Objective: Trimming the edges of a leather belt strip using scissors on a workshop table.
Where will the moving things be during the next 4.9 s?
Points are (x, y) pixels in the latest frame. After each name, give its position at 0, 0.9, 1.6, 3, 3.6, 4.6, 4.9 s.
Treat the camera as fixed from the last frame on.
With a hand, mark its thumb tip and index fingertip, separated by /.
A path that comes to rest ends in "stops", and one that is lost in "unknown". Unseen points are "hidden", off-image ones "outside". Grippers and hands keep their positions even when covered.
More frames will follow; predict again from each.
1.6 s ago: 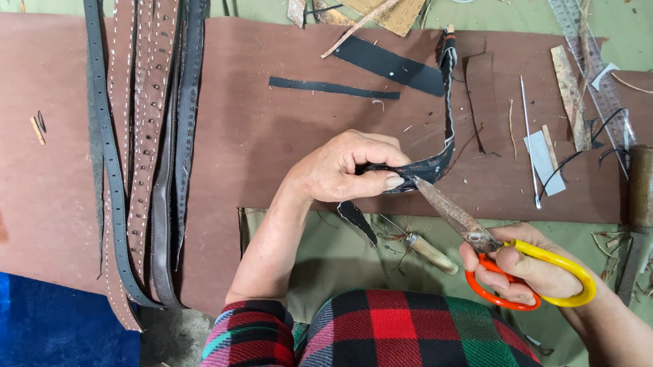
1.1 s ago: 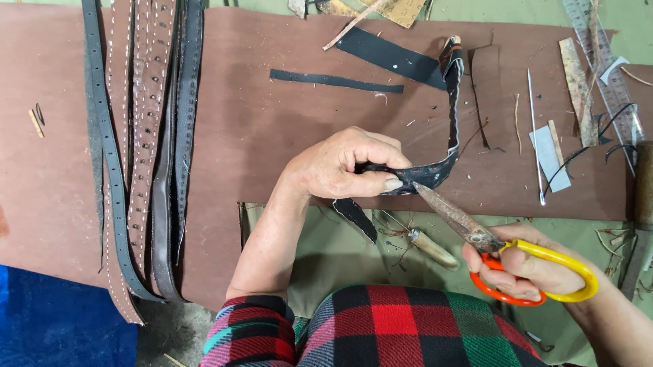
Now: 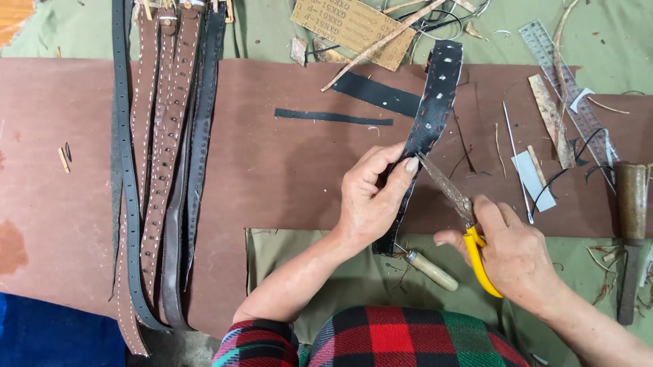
scissors with yellow and orange handles: (467, 216) (468, 211) (467, 220) (529, 303) (521, 311) (506, 307) (505, 309)
black leather belt with buckle and white marks: (423, 138) (421, 137) (428, 139) (472, 255) (453, 263) (438, 268) (438, 271)
left hand: (411, 163)/(416, 146) (411, 163)/(413, 143) (408, 159)/(412, 151) (449, 243)/(455, 249) (439, 250)/(436, 256) (428, 258)/(429, 265) (429, 262)/(428, 269)
right hand: (439, 242)/(477, 204) (444, 236)/(478, 200) (447, 233)/(465, 221) (612, 315)/(501, 325) (594, 333)/(499, 330) (558, 323)/(488, 329) (550, 327)/(490, 335)

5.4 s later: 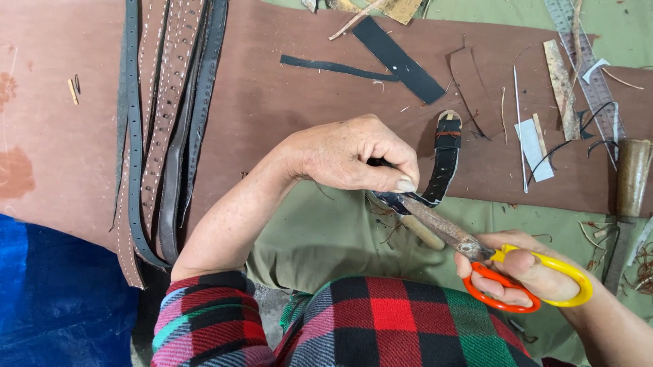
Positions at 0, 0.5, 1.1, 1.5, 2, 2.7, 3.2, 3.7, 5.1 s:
scissors with yellow and orange handles: (481, 251) (478, 248) (472, 248) (476, 234) (475, 203) (484, 190) (478, 185) (496, 210) (478, 214)
black leather belt with buckle and white marks: (416, 199) (416, 191) (412, 191) (437, 170) (444, 117) (431, 110) (430, 111) (438, 114) (439, 124)
left hand: (409, 187)/(409, 197) (406, 178)/(407, 189) (402, 179)/(400, 189) (413, 149)/(404, 163) (413, 144)/(425, 124) (420, 143)/(417, 112) (421, 138)/(421, 115) (418, 138)/(425, 116) (419, 152)/(427, 129)
right hand: (521, 258)/(462, 280) (513, 258)/(458, 272) (492, 261)/(452, 272) (490, 225)/(453, 238) (444, 237)/(481, 187) (450, 204)/(494, 173) (458, 191)/(486, 174) (541, 230)/(463, 226) (526, 219)/(458, 239)

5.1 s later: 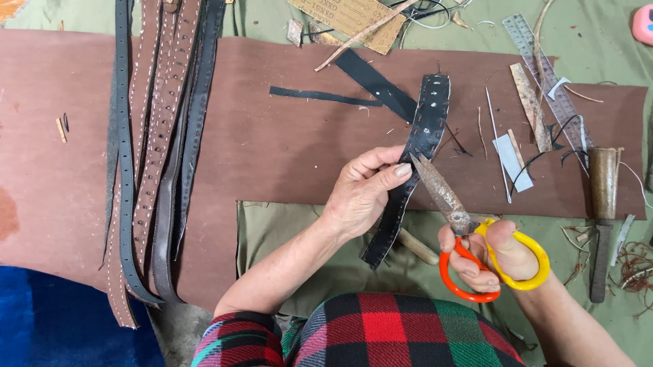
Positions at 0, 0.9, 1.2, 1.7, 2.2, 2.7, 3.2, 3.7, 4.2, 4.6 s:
scissors with yellow and orange handles: (465, 225) (520, 190) (499, 120) (500, 98) (451, 201) stops
black leather belt with buckle and white marks: (421, 145) (409, 143) (428, 156) (411, 128) (397, 125) (399, 127) (400, 134) (400, 140) (401, 146) (400, 147)
left hand: (405, 171)/(411, 150) (399, 165)/(401, 145) (413, 178)/(419, 159) (403, 144)/(408, 130) (385, 143)/(391, 129) (385, 145)/(391, 132) (381, 148)/(392, 142) (379, 156)/(389, 149) stops
right hand: (509, 228)/(449, 251) (577, 208)/(481, 205) (523, 120)/(465, 125) (487, 108)/(470, 104) (508, 206)/(430, 228) (498, 195)/(449, 240) (493, 199)/(434, 221) (464, 200)/(437, 223) stops

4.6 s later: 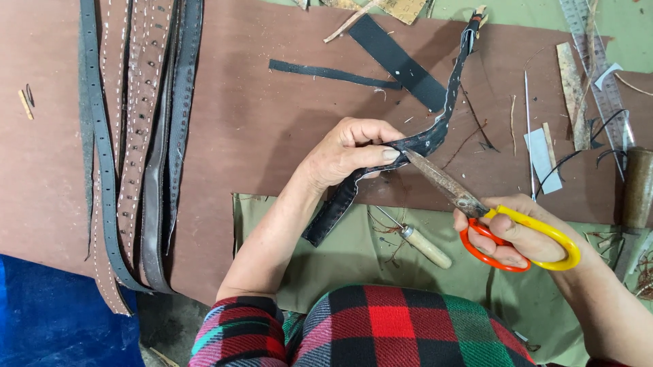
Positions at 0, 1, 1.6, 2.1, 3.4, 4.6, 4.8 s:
scissors with yellow and orange handles: (474, 209) (463, 204) (455, 191) (450, 185) (514, 229) (498, 226) (494, 224)
black leather belt with buckle and white marks: (423, 144) (427, 119) (421, 127) (417, 122) (440, 171) (427, 175) (423, 173)
left hand: (396, 155)/(408, 150) (414, 140)/(422, 122) (413, 131)/(414, 114) (407, 129)/(408, 113) (419, 168)/(430, 169) (406, 172)/(412, 179) (402, 169)/(410, 177)
right hand: (500, 221)/(457, 234) (442, 234)/(461, 209) (427, 204)/(459, 171) (431, 195)/(455, 171) (573, 240)/(492, 257) (557, 230)/(479, 253) (541, 226)/(476, 249)

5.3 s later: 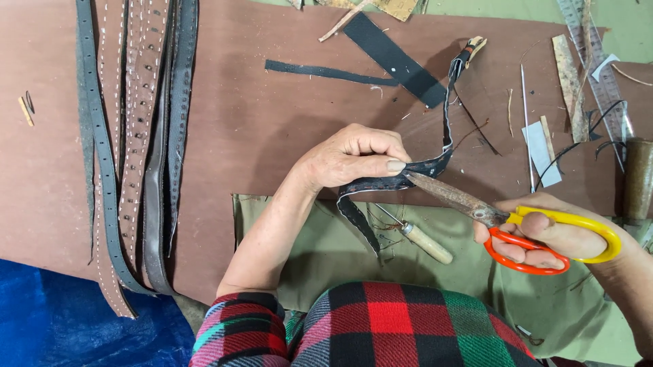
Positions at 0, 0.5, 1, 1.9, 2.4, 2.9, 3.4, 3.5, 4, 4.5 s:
scissors with yellow and orange handles: (496, 217) (492, 215) (482, 206) (479, 212) (482, 213) (480, 212) (479, 211) (477, 212) (480, 222) (496, 221)
black leather belt with buckle and white marks: (420, 169) (418, 173) (415, 166) (418, 167) (417, 163) (415, 168) (411, 170) (411, 168) (418, 156) (430, 160)
left hand: (400, 167)/(407, 174) (397, 167)/(399, 178) (394, 161)/(397, 172) (393, 162)/(403, 170) (390, 160)/(403, 166) (392, 162)/(403, 171) (391, 162)/(400, 174) (390, 162)/(398, 172) (400, 150)/(410, 159) (421, 151)/(429, 155)
right hand: (515, 221)/(478, 242) (515, 230)/(480, 243) (509, 223)/(473, 235) (536, 204)/(459, 235) (541, 204)/(461, 238) (536, 199)/(461, 236) (528, 208)/(463, 237) (519, 212)/(461, 235) (508, 252)/(455, 227) (465, 250)/(505, 200)

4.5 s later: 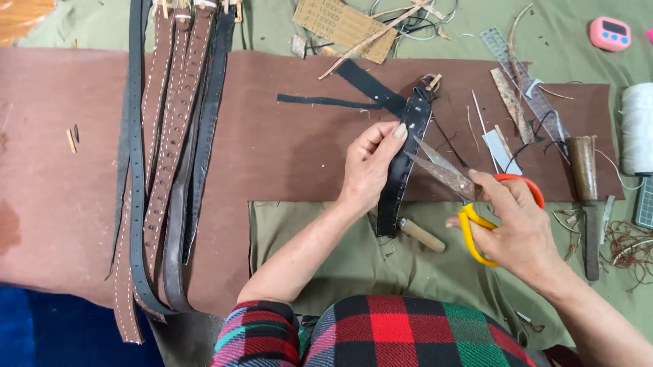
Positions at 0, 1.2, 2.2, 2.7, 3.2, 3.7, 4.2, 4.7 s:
scissors with yellow and orange handles: (469, 193) (485, 179) (481, 176) (479, 177) (466, 172) (463, 172) (522, 156) (488, 137)
black leather belt with buckle and white marks: (410, 138) (431, 110) (427, 101) (422, 105) (412, 104) (408, 103) (417, 102) (440, 129)
left hand: (402, 130)/(409, 135) (434, 145)/(429, 134) (431, 138)/(424, 123) (434, 140)/(428, 132) (427, 132)/(419, 124) (424, 130)/(416, 123) (422, 127)/(414, 107) (435, 145)/(433, 116)
right hand: (451, 223)/(473, 174) (456, 199)/(497, 162) (453, 193)/(493, 162) (449, 195)/(488, 161) (444, 187)/(472, 160) (444, 187)/(470, 165) (500, 163)/(496, 148) (467, 170)/(464, 135)

